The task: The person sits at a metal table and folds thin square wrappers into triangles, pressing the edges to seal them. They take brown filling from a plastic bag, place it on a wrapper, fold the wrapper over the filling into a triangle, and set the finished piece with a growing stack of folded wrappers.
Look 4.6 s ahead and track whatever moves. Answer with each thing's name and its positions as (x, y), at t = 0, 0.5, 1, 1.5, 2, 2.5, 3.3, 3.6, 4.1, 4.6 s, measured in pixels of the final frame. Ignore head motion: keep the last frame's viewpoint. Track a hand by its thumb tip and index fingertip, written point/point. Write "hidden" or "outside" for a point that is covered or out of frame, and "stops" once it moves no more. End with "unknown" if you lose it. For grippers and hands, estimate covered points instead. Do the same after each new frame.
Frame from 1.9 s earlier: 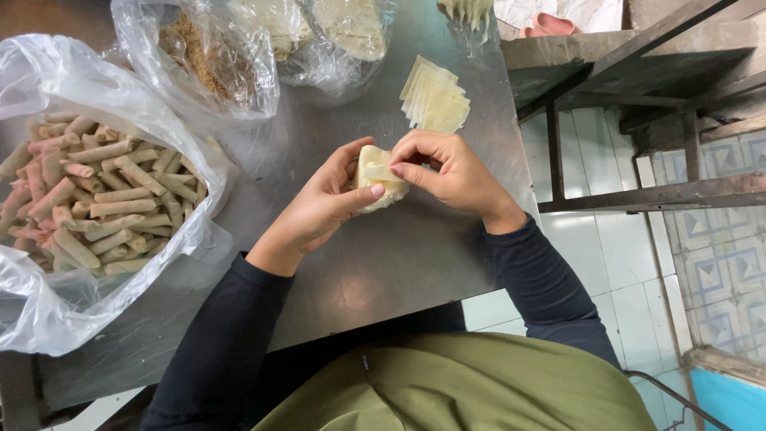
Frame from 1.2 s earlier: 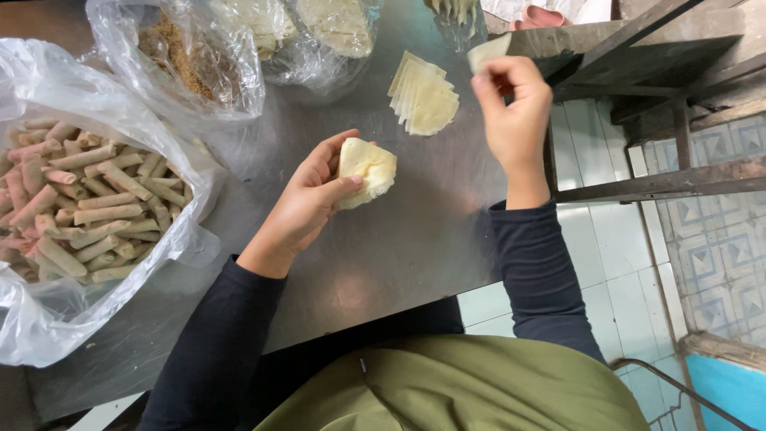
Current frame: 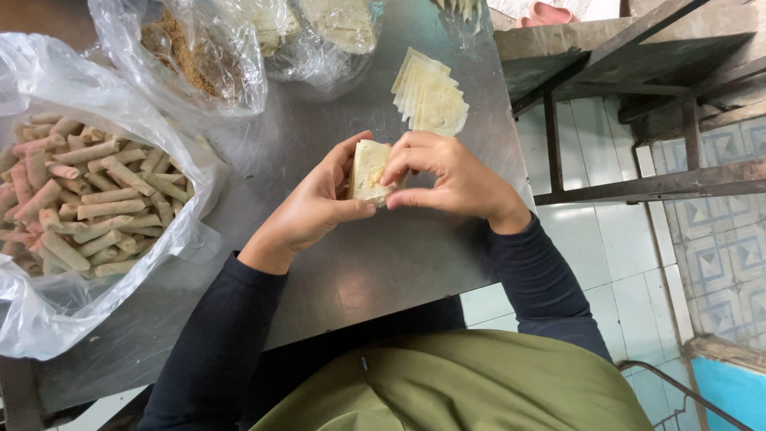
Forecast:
thick stack of pale wrappers: (371, 174) (378, 178) (373, 171) (373, 172) (380, 174) (376, 176) (376, 175) (382, 184) (370, 203) (361, 194)
thin pale wrapper: hidden (388, 144) (438, 114) (436, 121) (440, 123) (440, 123) hidden hidden hidden hidden
thin pale wrapper: hidden hidden hidden hidden hidden hidden (430, 107) (430, 131) (483, 87) (441, 126)
thin pale wrapper: hidden hidden hidden hidden hidden hidden hidden hidden (393, 162) (364, 162)
left hand: (373, 209)/(371, 133) (374, 208)/(375, 139) (371, 202)/(368, 132) (370, 204)/(370, 134) (361, 218)/(371, 133) (374, 216)/(371, 141) (368, 186)/(375, 137) (371, 172)/(383, 143) (372, 171)/(373, 181) (356, 164)/(357, 173)
right hand: (394, 205)/(389, 182) (403, 146)/(399, 143) (451, 124)/(446, 116) (449, 136)/(443, 130) (429, 162)/(426, 143) (399, 190)/(388, 183) (450, 101)/(445, 97) (452, 114)/(431, 104) (498, 79)/(495, 72) (449, 147)/(440, 139)

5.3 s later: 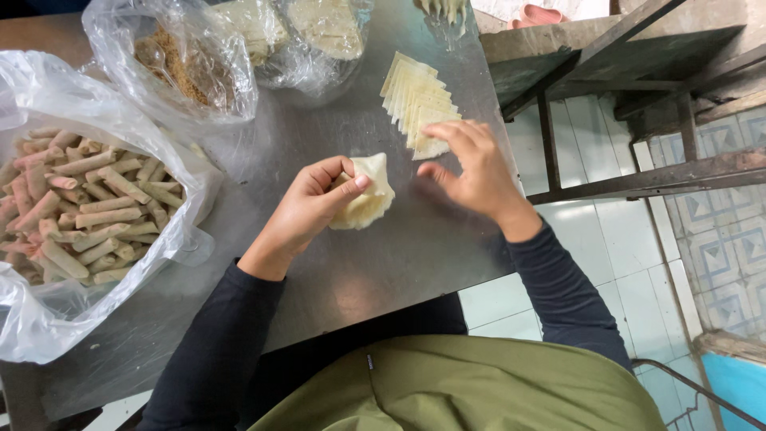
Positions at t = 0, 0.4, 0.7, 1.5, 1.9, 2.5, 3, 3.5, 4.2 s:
thick stack of pale wrappers: (363, 206) (372, 221) (368, 201) (365, 194) (372, 189) (366, 188) (363, 191) (355, 173) (353, 177)
thin pale wrapper: (371, 174) (417, 176) (486, 110) (437, 139) (438, 136) (438, 136) (438, 136) (438, 136) hidden
thin pale wrapper: hidden hidden hidden hidden hidden hidden (363, 176) (472, 100) (438, 146)
left hand: (364, 178)/(362, 189) (373, 199)/(397, 178) (365, 177)/(385, 160) (361, 182)/(372, 146) (350, 166)/(369, 143) (347, 194)/(362, 144) (365, 179)/(356, 137) (353, 176)/(362, 146) (341, 165)/(352, 140)
right hand: (417, 171)/(421, 136) (433, 152)/(417, 154) (493, 106)/(482, 96) (437, 159)/(426, 146) (405, 203)/(405, 169) (383, 187)/(377, 185) (381, 194)/(377, 185) (488, 95)/(483, 84) (443, 166)/(431, 152)

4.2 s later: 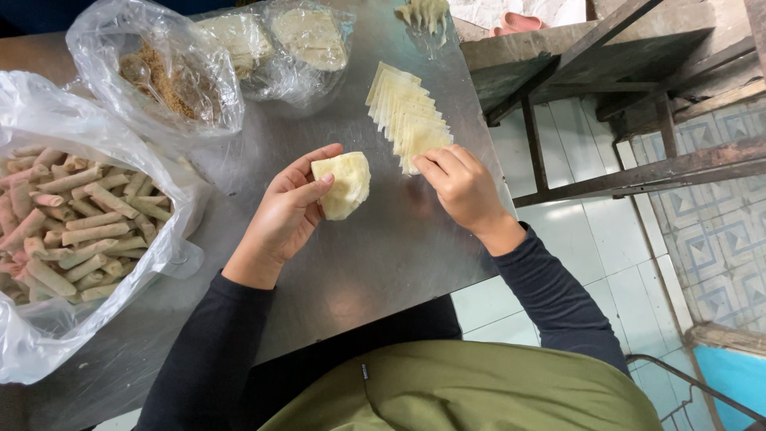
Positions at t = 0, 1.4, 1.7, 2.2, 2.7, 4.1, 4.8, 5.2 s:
thick stack of pale wrappers: (342, 184) (363, 201) (366, 212) (362, 196) (358, 195) (372, 209) stops
thin pale wrapper: hidden (363, 191) (374, 186) (425, 154) (425, 157) (428, 146) hidden hidden
thin pale wrapper: hidden hidden hidden hidden hidden (392, 189) (435, 156) (434, 168)
left hand: (330, 173)/(341, 148) (339, 172)/(366, 163) (370, 200)/(377, 172) (356, 198)/(355, 159) (353, 198)/(352, 157) (376, 207)/(378, 168) (371, 204)/(373, 170) (370, 204)/(373, 169)
right hand: (431, 171)/(418, 158) (383, 189)/(375, 188) (385, 190)/(379, 185) (444, 163)/(430, 153) (440, 170)/(422, 161) (407, 176)/(399, 178) (448, 174)/(434, 166) (448, 182)/(431, 176)

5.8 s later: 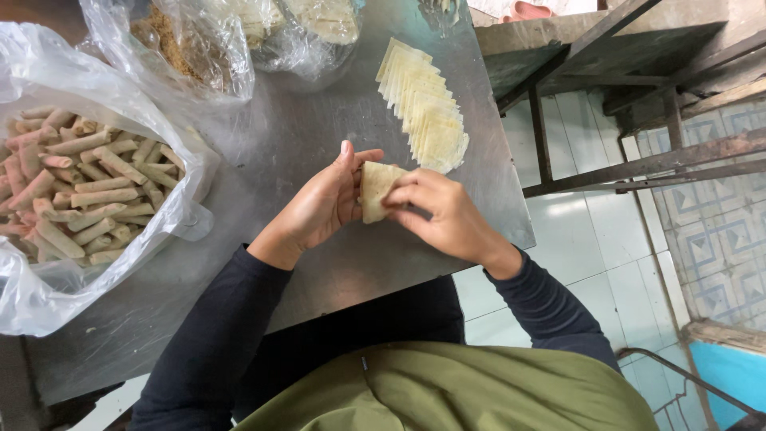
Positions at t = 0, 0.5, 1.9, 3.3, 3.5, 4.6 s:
thick stack of pale wrappers: (379, 192) (379, 187) (378, 175) (379, 181) (373, 179) (389, 190)
thin pale wrapper: hidden (384, 194) (385, 173) (482, 127) (456, 142) (444, 141)
left hand: (343, 143)/(385, 155) (383, 204)/(388, 155) (386, 181)/(386, 142) (368, 182)/(384, 147) (364, 176)/(379, 143) (358, 159)/(390, 154)
right hand: (394, 217)/(388, 200) (404, 195)/(396, 194) (392, 192)/(397, 178) (492, 126)/(485, 117) (465, 156)/(453, 142) (415, 208)/(418, 177)

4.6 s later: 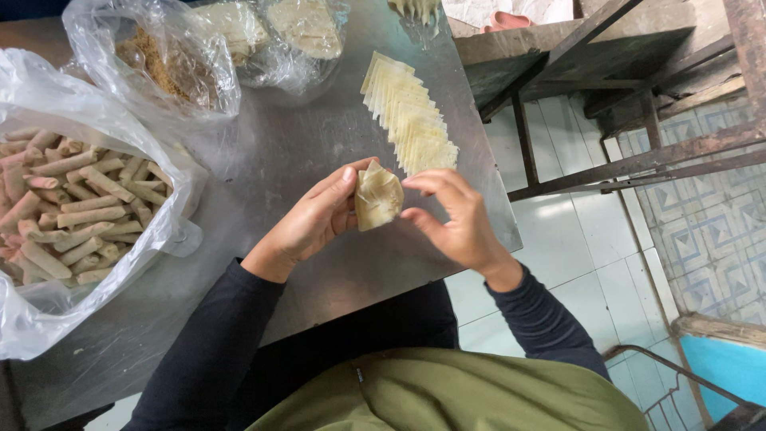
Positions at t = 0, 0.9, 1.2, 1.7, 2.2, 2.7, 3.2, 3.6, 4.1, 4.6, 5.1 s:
thick stack of pale wrappers: (378, 199) (370, 181) (370, 187) (378, 198) (374, 196) (375, 197) (380, 200) (380, 201) (381, 196) (382, 202) (372, 192)
torn pale wrapper: (378, 192) (275, 115) stops
thin pale wrapper: hidden hidden hidden (419, 172) (434, 165) (434, 165) (435, 162) (435, 162) (435, 162) (435, 162) hidden
thin pale wrapper: hidden hidden hidden hidden hidden hidden hidden (385, 201) (383, 201) (386, 200) (442, 162)
left hand: (346, 169)/(378, 163) (351, 206)/(368, 146) (359, 208)/(373, 154) (374, 203)/(379, 164) (366, 200)/(371, 163) (368, 204)/(372, 162) (368, 221)/(381, 166) (376, 204)/(383, 166) (387, 221)/(385, 159) (382, 209)/(387, 165) (360, 194)/(370, 157)
right hand: (404, 215)/(406, 185) (372, 195)/(363, 168) (389, 200)/(380, 196) (434, 163)/(430, 161) (442, 176)/(431, 167) (437, 185)/(424, 175) (394, 222)/(389, 210) (402, 208)/(394, 210) (395, 213)/(393, 215) (396, 210)/(395, 206) (448, 175)/(439, 170)

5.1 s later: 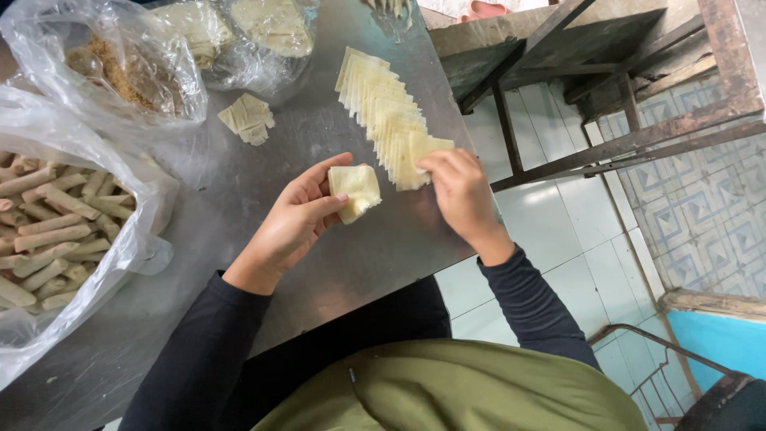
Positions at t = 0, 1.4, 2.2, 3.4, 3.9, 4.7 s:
thick stack of pale wrappers: (356, 192) (368, 207) (359, 197) (369, 207) (368, 209) (363, 199)
thin pale wrapper: hidden (371, 194) (420, 167) (425, 162) (425, 162) hidden
thin pale wrapper: hidden hidden hidden (371, 197) (382, 197) (428, 176)
left hand: (343, 194)/(352, 156) (363, 206)/(370, 166) (347, 206)/(352, 161) (362, 214)/(367, 161) (363, 217)/(367, 166) (345, 222)/(357, 160)
right hand: (432, 170)/(422, 165) (391, 198)/(384, 198) (439, 176)/(424, 165) (388, 200)/(381, 199) (411, 185)/(405, 183) (430, 199)/(422, 190)

